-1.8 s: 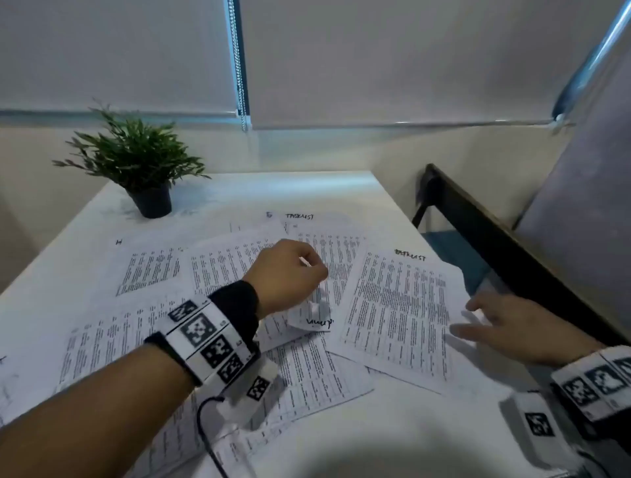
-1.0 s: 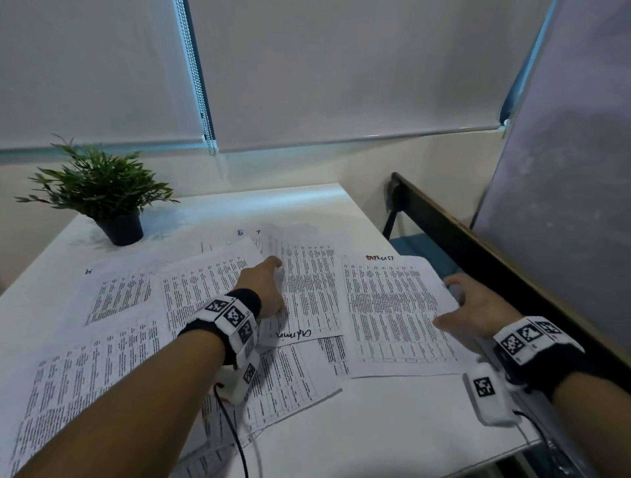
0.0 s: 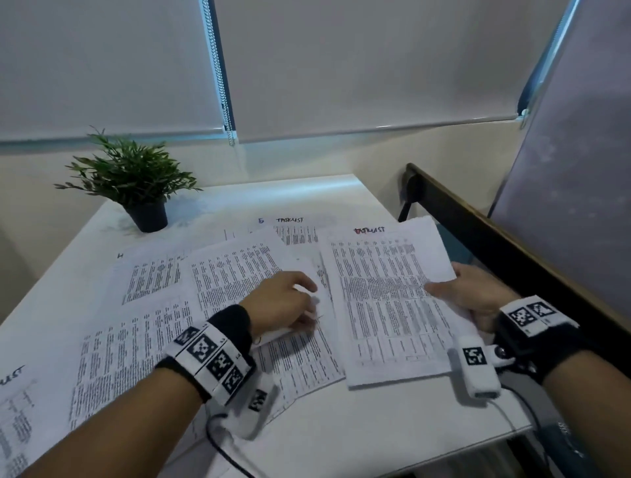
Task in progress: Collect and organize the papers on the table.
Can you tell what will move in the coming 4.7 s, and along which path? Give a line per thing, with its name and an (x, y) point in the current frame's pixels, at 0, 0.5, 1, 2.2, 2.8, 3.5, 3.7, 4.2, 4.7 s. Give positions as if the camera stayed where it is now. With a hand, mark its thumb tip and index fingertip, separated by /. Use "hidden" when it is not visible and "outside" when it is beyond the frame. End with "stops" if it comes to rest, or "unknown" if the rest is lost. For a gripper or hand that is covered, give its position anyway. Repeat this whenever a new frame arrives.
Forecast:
printed sheets with cursive Admin label: (242, 274) (242, 274) (240, 295) (364, 262) (375, 308) (375, 308) (375, 308) hidden hidden
printed table sheets: (123, 360) (123, 360) (123, 360) (123, 360) (123, 360) (155, 381) (152, 375) (187, 232) (388, 287)
left hand: (308, 304)/(318, 294) (211, 312)/(195, 305) (218, 334)/(196, 325) (332, 280)/(332, 255) (275, 290)/(261, 272) (131, 378)/(90, 344) (80, 374)/(60, 303) (99, 223)/(104, 201) (266, 283)/(259, 275)
right hand: (422, 289)/(425, 282) (344, 279)/(360, 265) (285, 295)/(306, 291) (416, 270)/(414, 246) (409, 266)/(422, 251) (174, 364)/(195, 345) (198, 351)/(210, 340) (231, 235)/(244, 227) (426, 262)/(422, 257)

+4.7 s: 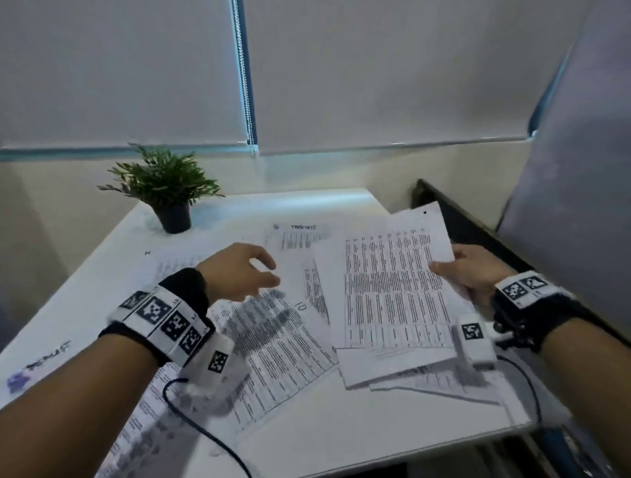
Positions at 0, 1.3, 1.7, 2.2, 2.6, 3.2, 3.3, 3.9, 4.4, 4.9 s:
Tasklist sheets with blue scribble: (54, 375) (167, 390) (172, 372) (197, 325) (230, 299) (395, 313) (397, 316) (399, 302) stops
printed sheets marked Admin 2: hidden (216, 438) (216, 438) (216, 438) (216, 438) (216, 438) (216, 438) (209, 363) (187, 359) (181, 356)
left hand: (280, 277)/(274, 271) (120, 384)/(98, 330) (92, 338)/(101, 300) (123, 292)/(119, 258) (150, 257)/(151, 222) (238, 314)/(228, 290) (233, 324)/(218, 294) (203, 339)/(165, 305) (170, 347)/(151, 291) (167, 323)/(134, 291)
right hand: (430, 267)/(427, 263) (240, 329)/(275, 290) (268, 299)/(265, 297) (247, 264)/(265, 273) (283, 275)/(294, 264) (435, 296)/(439, 290) (436, 305)/(447, 303) (234, 339)/(261, 315) (223, 353)/(236, 329) (210, 356)/(229, 332)

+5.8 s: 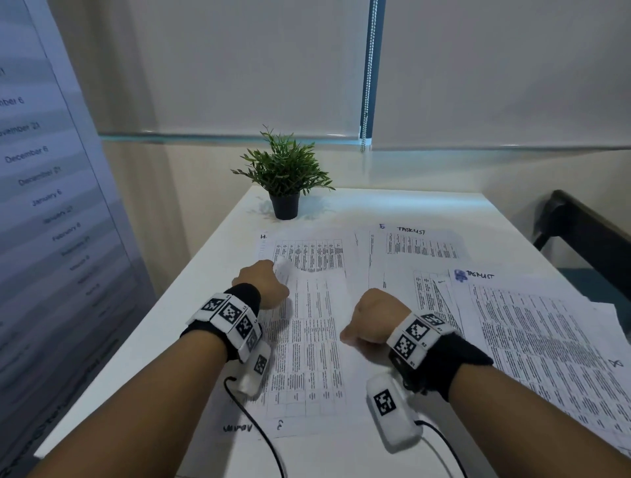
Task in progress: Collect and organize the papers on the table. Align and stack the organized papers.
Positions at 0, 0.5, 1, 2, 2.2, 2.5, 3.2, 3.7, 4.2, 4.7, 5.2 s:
printed sheets marked Admin 2: (306, 345) (303, 338) (293, 278) (550, 266) (562, 300) (546, 351) (576, 385) (582, 354) (528, 322) stops
H.R. form sheet: hidden (299, 273) (299, 273) (299, 273) (299, 273) (299, 273) (299, 273) (299, 273) (299, 273) (299, 273) (275, 276)
left hand: (282, 291)/(271, 280) (273, 282)/(276, 269) (268, 238)/(267, 232) (507, 159)/(506, 164) (488, 231)/(480, 231) (455, 290)/(445, 280) (477, 316)/(470, 303) (490, 338)/(508, 300) (401, 287)/(401, 273) (288, 287)/(269, 279) (266, 269)/(237, 231)
right hand: (351, 343)/(361, 330) (337, 325)/(362, 318) (331, 261)/(372, 247) (571, 263)/(533, 264) (573, 291)/(549, 275) (595, 304)/(614, 317) outside outside (499, 279)/(506, 284) (324, 292)/(341, 291) (293, 312)/(303, 296)

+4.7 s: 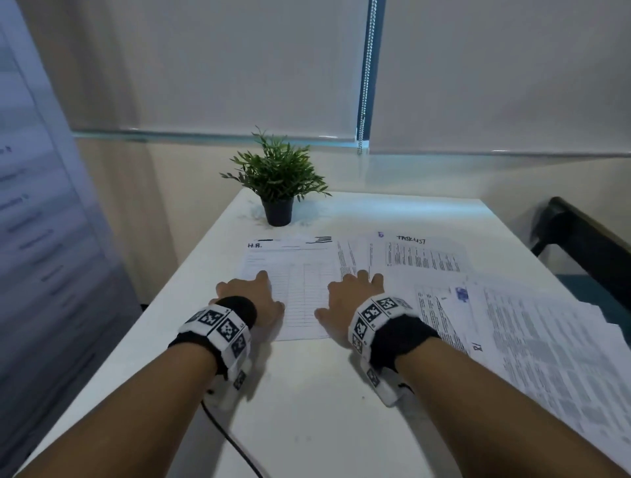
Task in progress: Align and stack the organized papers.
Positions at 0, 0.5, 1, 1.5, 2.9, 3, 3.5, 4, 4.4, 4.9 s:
H.R. form sheet: (294, 288) (267, 292) (227, 265) (283, 167) (531, 353) (591, 308) stops
printed sheet marked Admin: hidden (330, 270) (330, 270) (330, 270) (579, 204) (617, 210) (587, 381) (569, 362) stops
printed sheet marked Task List: hidden hidden hidden hidden hidden (373, 325) (373, 325) (373, 325) (315, 313) (466, 248)
left hand: (281, 304)/(261, 294) (257, 285)/(226, 242) (217, 270)/(205, 253) (246, 210)/(240, 179) (542, 180)/(559, 172) (552, 213)/(561, 205) (474, 326)/(453, 354) (340, 318)/(291, 291) (261, 285)/(242, 242) (367, 230)/(362, 228)
right hand: (321, 310)/(339, 307) (287, 334)/(298, 314) (313, 337)/(329, 326) (333, 236)/(327, 243) outside outside (606, 381)/(618, 357) (482, 329)/(494, 308) (351, 305)/(366, 284) (454, 246)/(447, 237)

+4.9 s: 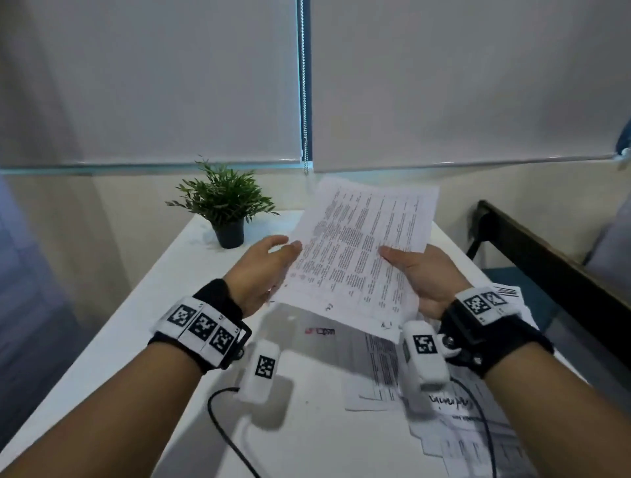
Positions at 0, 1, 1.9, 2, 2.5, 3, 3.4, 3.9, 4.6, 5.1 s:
stack of printed papers: (463, 399) (463, 399) (463, 399) (463, 399) (463, 399) (463, 399) (463, 399) (463, 399) (460, 378) (385, 363)
printed sheet marked Task List: (357, 251) (444, 342) (439, 341) (438, 341) (473, 351) (473, 351) (473, 351) hidden hidden hidden
printed table sheet: hidden hidden (319, 295) (314, 291) (397, 216) (436, 275) (493, 356) hidden hidden hidden
Tasklist sheets with red lettering: (365, 267) (365, 267) (308, 217) (298, 222) (384, 94) (336, 220) (352, 211) (455, 347) (421, 368) (361, 356)
left hand: (300, 244)/(298, 243) (340, 282)/(326, 284) (302, 231)/(298, 239) (297, 214)/(298, 206) (358, 133)/(351, 124) (344, 198)/(339, 203) (334, 182)/(322, 178) (414, 329)/(405, 292) (394, 301)/(366, 279) (349, 305)/(313, 276)
right hand: (377, 251)/(374, 244) (483, 356)/(478, 333) (480, 356)/(479, 333) (485, 357)/(482, 330) (513, 301)/(508, 284) (494, 272)/(499, 288) (555, 358)/(578, 367) (558, 305)/(567, 345) (459, 341)/(499, 352) (393, 335)/(426, 338)

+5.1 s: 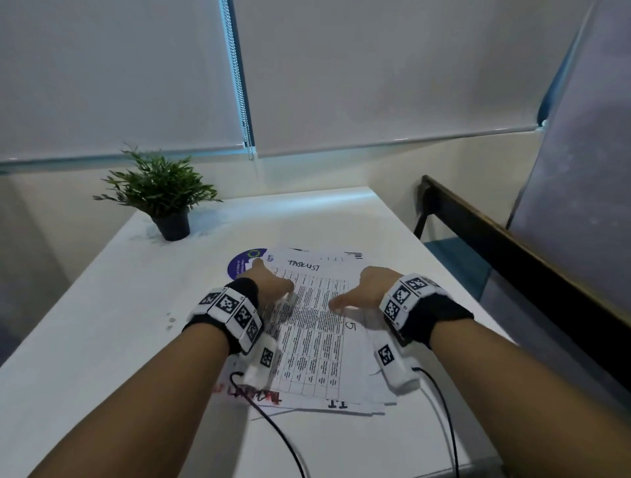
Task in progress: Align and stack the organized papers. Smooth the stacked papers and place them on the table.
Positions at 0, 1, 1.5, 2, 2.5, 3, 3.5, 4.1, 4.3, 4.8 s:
stack of printed papers: (311, 330) (283, 270) (244, 244) (229, 234) (238, 238) (244, 243) (228, 259) (228, 260) (230, 261) (241, 264)
Tasklist sheets with red lettering: (308, 330) (286, 286) (267, 257) (267, 247) (270, 252) (273, 255) (274, 271) stops
left hand: (290, 283)/(256, 259) (242, 269)/(246, 241) (224, 217)/(194, 185) (228, 206)/(231, 160) (196, 256)/(196, 230) (187, 256)/(179, 227) (174, 211)/(170, 191) (194, 195)/(184, 192) (223, 272)/(183, 190) (199, 257)/(183, 231)
right hand: (329, 306)/(362, 306) (334, 270)/(354, 263) (309, 242)/(311, 227) (295, 208)/(300, 201) (327, 244)/(329, 222) (331, 245)/(330, 230) (340, 203)/(351, 199) (340, 179)/(348, 190) (317, 231)/(343, 180) (325, 234)/(327, 172)

